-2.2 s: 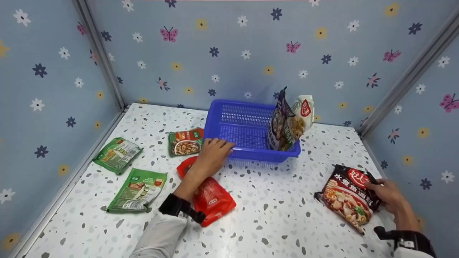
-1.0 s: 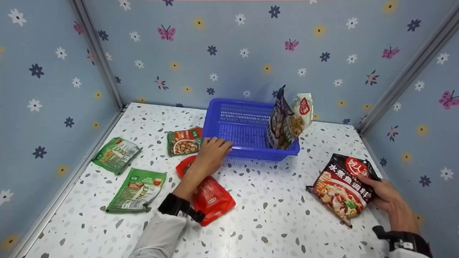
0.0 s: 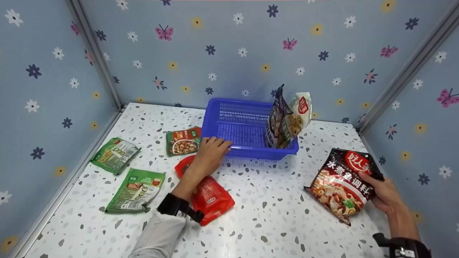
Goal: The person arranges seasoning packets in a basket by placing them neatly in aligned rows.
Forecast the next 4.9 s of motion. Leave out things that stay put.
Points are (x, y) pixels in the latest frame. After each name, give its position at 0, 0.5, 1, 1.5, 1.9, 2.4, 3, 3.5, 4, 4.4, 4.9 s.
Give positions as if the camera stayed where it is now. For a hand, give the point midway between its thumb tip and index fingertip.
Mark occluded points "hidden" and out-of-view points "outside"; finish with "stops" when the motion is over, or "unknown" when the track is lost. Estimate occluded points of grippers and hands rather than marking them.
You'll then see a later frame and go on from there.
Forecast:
black and red fish seasoning packet: (342, 184) (338, 180) (332, 173) (319, 160) (302, 147) (287, 126) (272, 113) (268, 107) (262, 109) (263, 114) (264, 116)
right hand: (355, 167) (346, 167) (341, 161) (327, 150) (311, 135) (294, 117) (278, 104) (274, 97) (266, 99) (264, 105) (264, 110)

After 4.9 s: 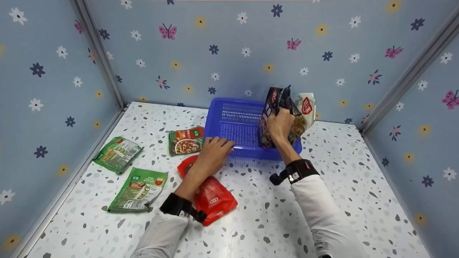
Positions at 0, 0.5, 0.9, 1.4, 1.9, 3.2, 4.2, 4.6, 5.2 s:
right hand: (268, 110) (269, 115) (266, 117) (265, 117) (261, 114) (263, 125) (263, 124) (266, 127) (260, 123)

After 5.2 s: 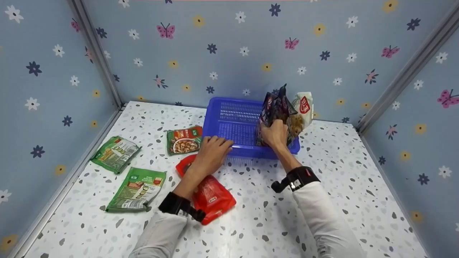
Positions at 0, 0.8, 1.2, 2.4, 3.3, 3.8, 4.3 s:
right hand: (258, 122) (262, 116) (262, 117) (270, 129) (240, 146) stops

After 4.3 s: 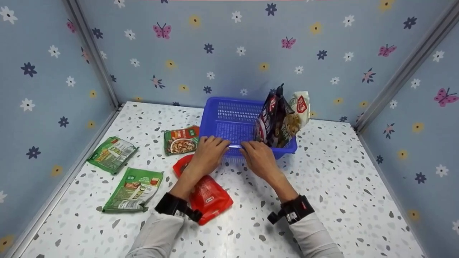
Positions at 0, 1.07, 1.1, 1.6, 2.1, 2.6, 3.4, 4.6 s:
red seasoning pouch: (206, 191) (206, 191) (206, 191) (206, 191) (205, 190) (206, 188) (206, 185) (235, 142)
left hand: (225, 142) (217, 154) (217, 156) (207, 184) (198, 185) (199, 186) (205, 185) (231, 138)

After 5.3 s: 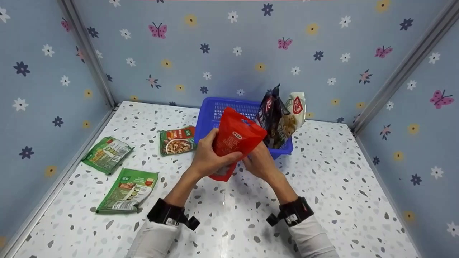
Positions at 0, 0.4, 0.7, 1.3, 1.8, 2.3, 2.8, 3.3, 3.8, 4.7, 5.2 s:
red seasoning pouch: (232, 143) (230, 141) (231, 141) (235, 146) (237, 149) (238, 149) (239, 150) (257, 140) (268, 134) (267, 134) (263, 129)
left hand: (229, 140) (226, 138) (227, 138) (233, 146) (236, 150) (236, 151) (238, 151) (227, 136) (220, 141) stops
right hand: (233, 142) (244, 131) (251, 131) (247, 132) (246, 135) (247, 140) (249, 139) (272, 128) (287, 121) (286, 121) (281, 117)

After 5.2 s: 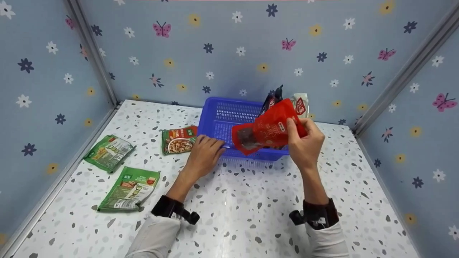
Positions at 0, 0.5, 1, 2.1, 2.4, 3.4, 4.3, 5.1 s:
red seasoning pouch: (267, 129) (265, 117) (259, 109) (252, 115) stops
right hand: (284, 117) (277, 101) (268, 89) (256, 91) (254, 93) (250, 94) (249, 91) (243, 102)

